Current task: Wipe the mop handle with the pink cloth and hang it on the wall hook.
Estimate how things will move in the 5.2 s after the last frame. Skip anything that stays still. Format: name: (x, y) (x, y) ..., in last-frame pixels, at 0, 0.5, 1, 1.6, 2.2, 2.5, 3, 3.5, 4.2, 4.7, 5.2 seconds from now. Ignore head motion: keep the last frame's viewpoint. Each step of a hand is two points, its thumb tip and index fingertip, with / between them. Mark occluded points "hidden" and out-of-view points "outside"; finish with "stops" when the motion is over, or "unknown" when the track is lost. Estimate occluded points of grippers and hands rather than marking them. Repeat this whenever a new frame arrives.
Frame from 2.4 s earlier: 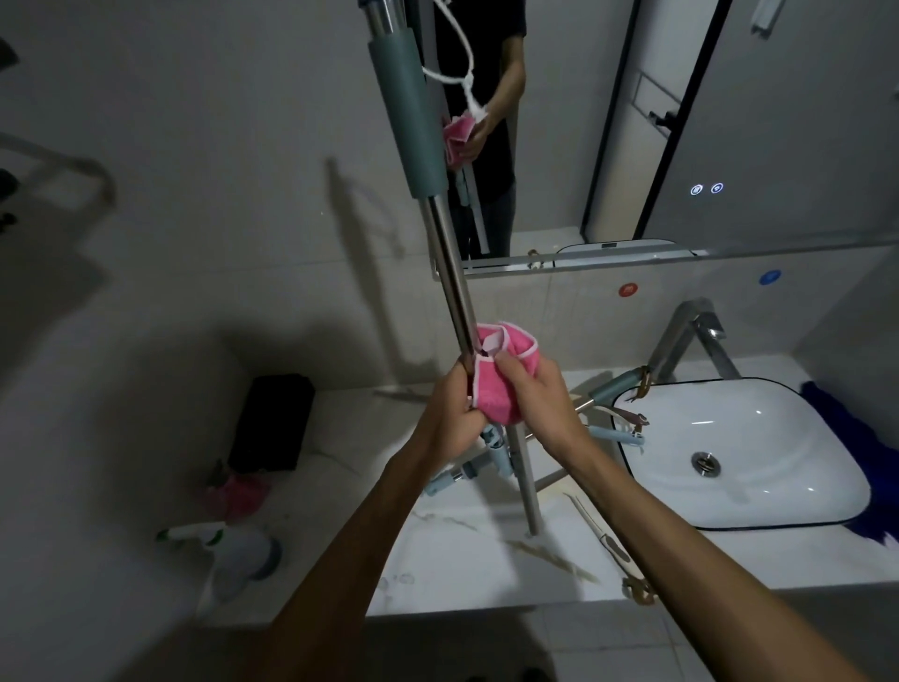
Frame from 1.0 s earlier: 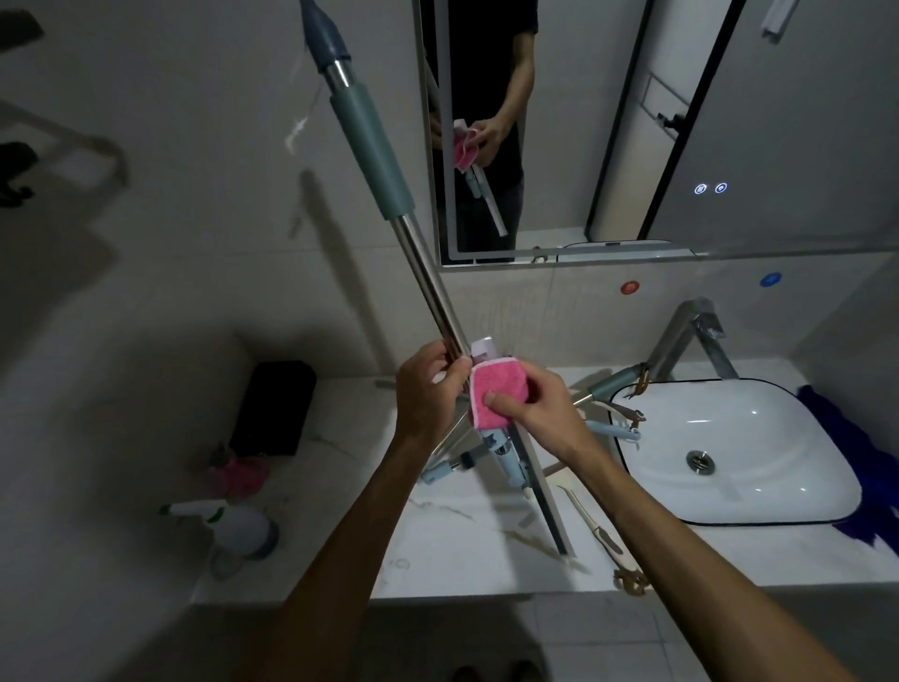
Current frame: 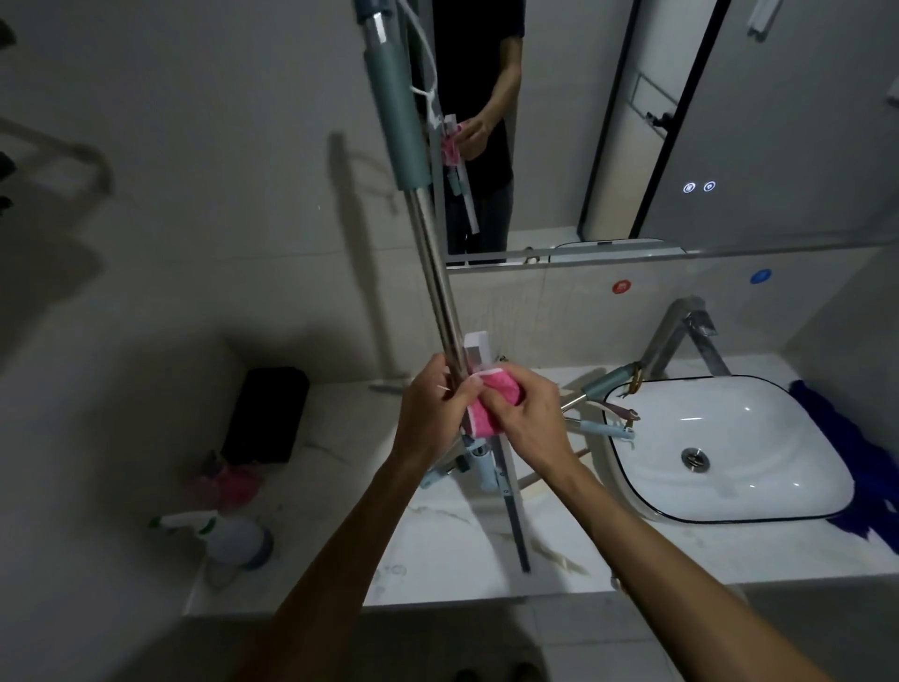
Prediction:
steel mop with teal grip and white cord loop: (445, 316) (399, 314) (431, 335) (396, 309) (369, 323) (351, 320) (363, 321) (365, 313) (404, 368) (497, 400) (494, 417)
pink cloth with white trim: (492, 399) (503, 427) (490, 395) (499, 421) (494, 408) (514, 429) (513, 435) (539, 444) (537, 382) (534, 375) (520, 384)
left hand: (477, 376)/(473, 369) (433, 343)/(442, 354) (463, 365)/(468, 370) (426, 336)/(434, 341) (452, 359)/(412, 347) (426, 345)/(385, 338) (436, 343)/(397, 333) (431, 338)/(405, 327) (423, 341)/(445, 364) (483, 373)/(487, 380) (487, 357)/(488, 344)
right hand: (480, 385)/(475, 376) (493, 420)/(488, 410) (478, 380)/(476, 364) (490, 408)/(485, 405) (488, 402)/(476, 389) (504, 423)/(494, 413) (511, 416)/(501, 420) (545, 428)/(535, 426) (547, 365)/(539, 366) (534, 356)/(527, 350) (517, 364)/(518, 347)

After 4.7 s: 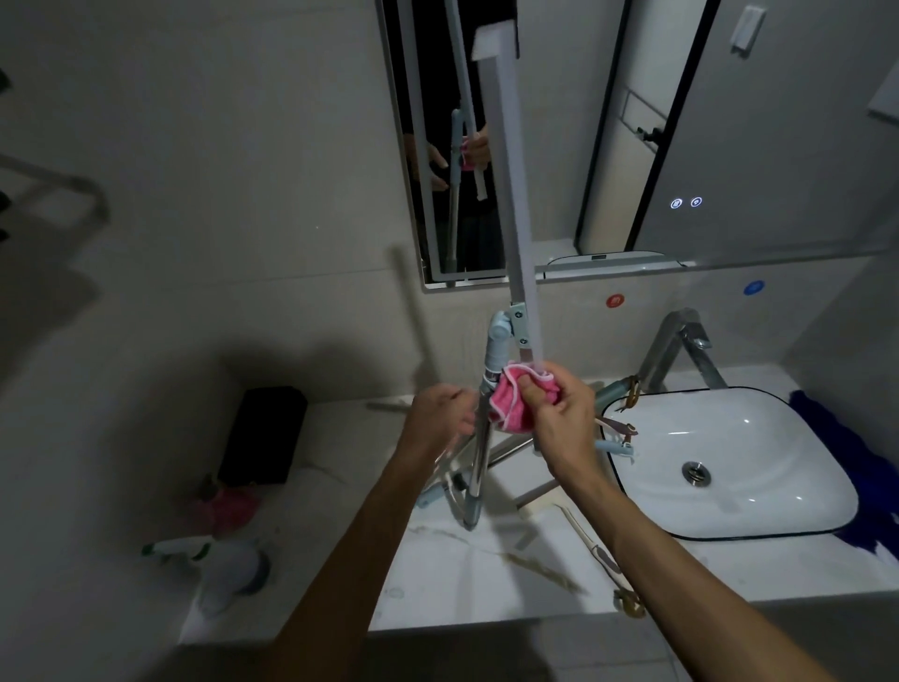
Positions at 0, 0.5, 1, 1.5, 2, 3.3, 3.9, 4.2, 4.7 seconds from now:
steel mop with teal grip and white cord loop: (485, 422) (483, 439) (475, 445) (449, 437) (462, 444) (439, 440) (452, 423) (453, 427) (456, 419)
pink cloth with white trim: (521, 397) (508, 405) (492, 439) (512, 414) (491, 406) (464, 421) (487, 387) (481, 437) (477, 405)
left hand: (472, 393)/(476, 401) (475, 378)/(476, 365) (450, 388)/(456, 377) (439, 374)/(441, 368) (470, 391)/(469, 370) (435, 378)/(434, 368) (467, 372)/(460, 366) (463, 370)/(455, 362) (459, 350)/(452, 353)
right hand: (521, 377)/(514, 371) (505, 384)/(505, 368) (489, 426)/(485, 419) (519, 394)/(510, 402) (482, 390)/(477, 387) (469, 405)/(456, 414) (485, 377)/(478, 369) (474, 424)/(474, 427) (471, 395)/(466, 392)

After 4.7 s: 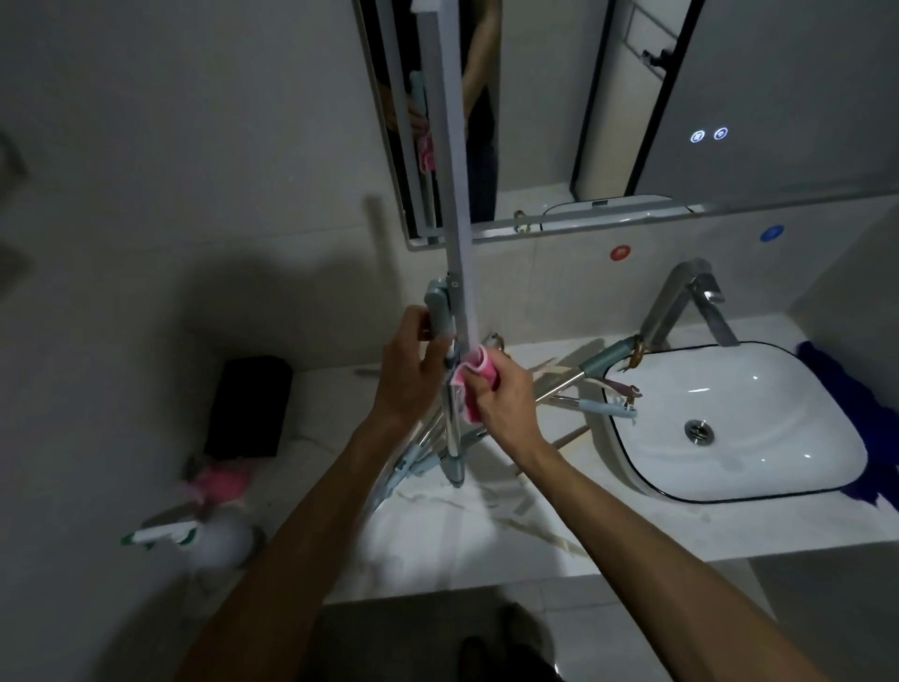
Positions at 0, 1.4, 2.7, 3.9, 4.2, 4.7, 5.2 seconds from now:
steel mop with teal grip and white cord loop: (451, 401) (446, 387) (431, 362) (426, 373) (404, 376) (418, 389) (414, 395)
pink cloth with white trim: (473, 380) (456, 263) (421, 136) (440, 148) (461, 191) (458, 317) (475, 364)
left hand: (451, 322)/(443, 324) (431, 309)/(436, 284) (399, 225)/(407, 212) (406, 208)/(412, 199) (416, 227)/(409, 215) (417, 297)/(413, 277) (414, 334)/(399, 320)
right hand: (467, 369)/(461, 366) (419, 270)/(423, 268) (384, 99)/(387, 101) (399, 106)/(400, 111) (416, 159)/(411, 137) (422, 287)/(419, 281) (445, 360)/(441, 363)

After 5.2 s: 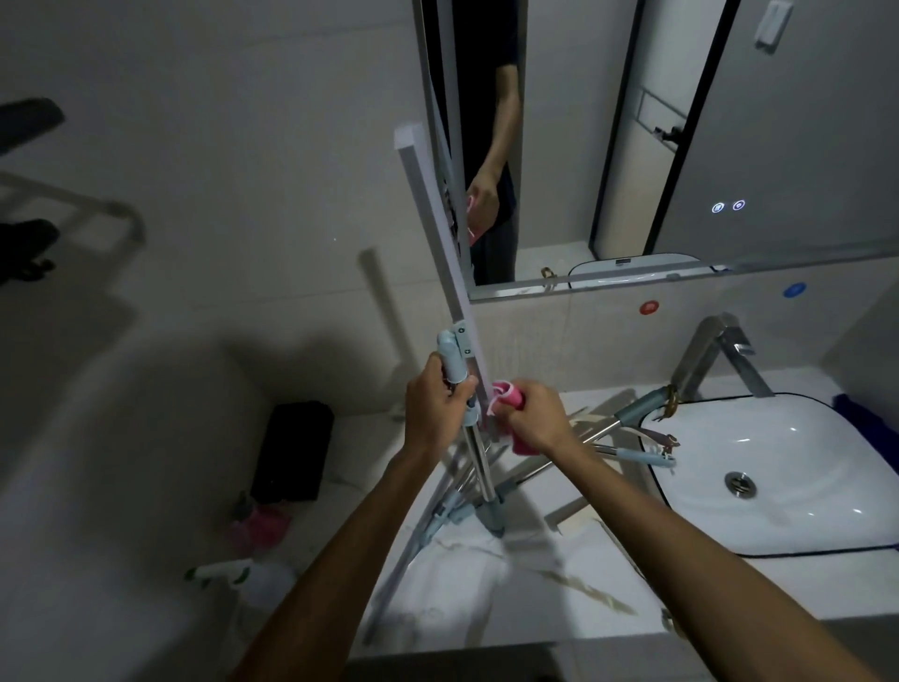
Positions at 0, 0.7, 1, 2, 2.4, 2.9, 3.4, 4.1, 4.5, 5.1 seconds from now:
steel mop with teal grip and white cord loop: (473, 436) (465, 453) (476, 471) outside outside outside hidden hidden hidden hidden
pink cloth with white trim: (513, 411) (494, 538) stops
left hand: (473, 380)/(459, 368) (490, 390)/(476, 382) (489, 397)/(473, 392) outside outside outside unknown
right hand: (498, 405)/(494, 407) (493, 416)/(487, 422) (483, 440)/(479, 417) outside/(489, 672) outside outside outside unknown

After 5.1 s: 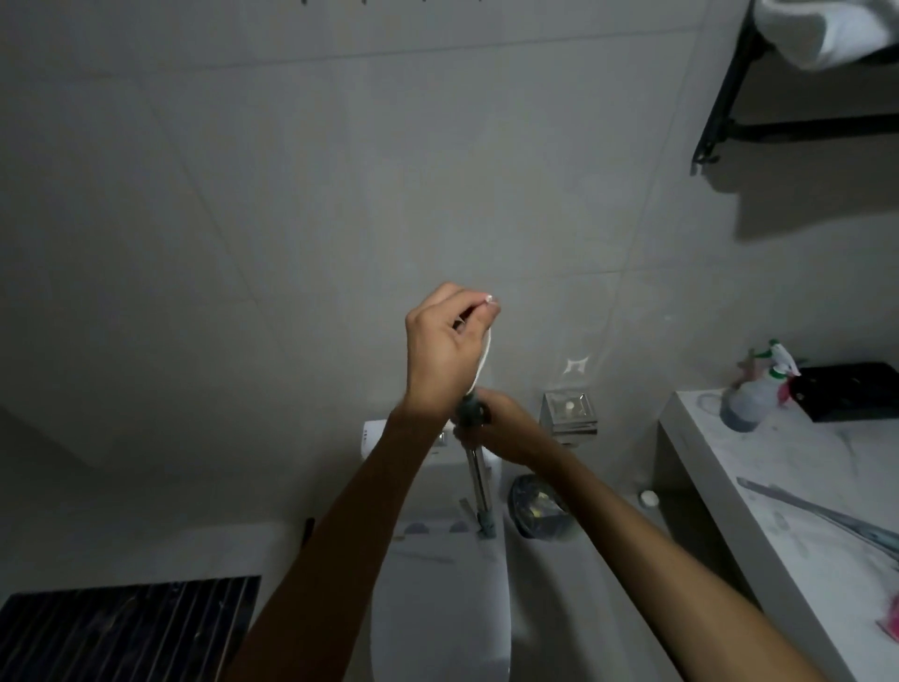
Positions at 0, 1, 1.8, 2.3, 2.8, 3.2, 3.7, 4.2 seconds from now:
steel mop with teal grip and white cord loop: (476, 464) (486, 480) (467, 495) (461, 503) (478, 485) (473, 474) (530, 419) (599, 316)
left hand: (488, 304)/(493, 304) (481, 334)/(456, 296) (463, 350)/(465, 368) (462, 362)/(466, 381) (473, 344)/(481, 359) (475, 337)/(483, 340) (543, 253)/(551, 251) (591, 147)/(602, 142)
right hand: (455, 431)/(456, 420) (490, 335)/(479, 343) (476, 342)/(472, 348) (480, 365)/(476, 377) (492, 343)/(486, 352) (492, 325)/(484, 327) (567, 256)/(554, 263) (614, 140)/(605, 148)

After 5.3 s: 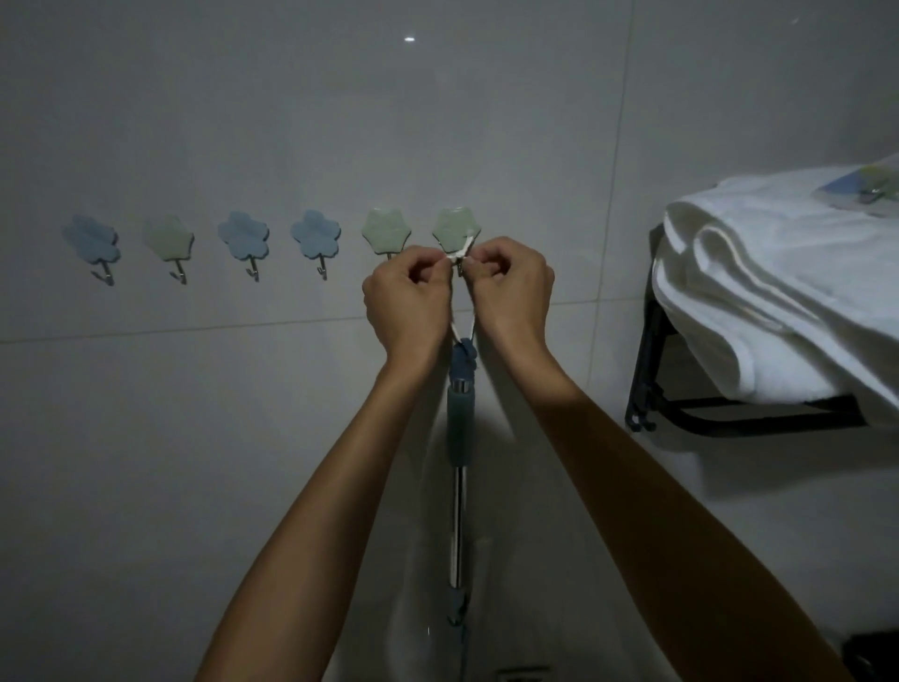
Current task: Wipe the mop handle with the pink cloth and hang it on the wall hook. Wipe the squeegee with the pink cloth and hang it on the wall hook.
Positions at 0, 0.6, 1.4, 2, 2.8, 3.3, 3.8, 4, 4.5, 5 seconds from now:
left hand: (441, 261)/(449, 258) (439, 350)/(448, 350) (500, 614)/(503, 600) outside outside outside outside outside unknown
right hand: (471, 258)/(468, 266) (483, 354)/(483, 345) (553, 623)/(567, 576) outside unknown

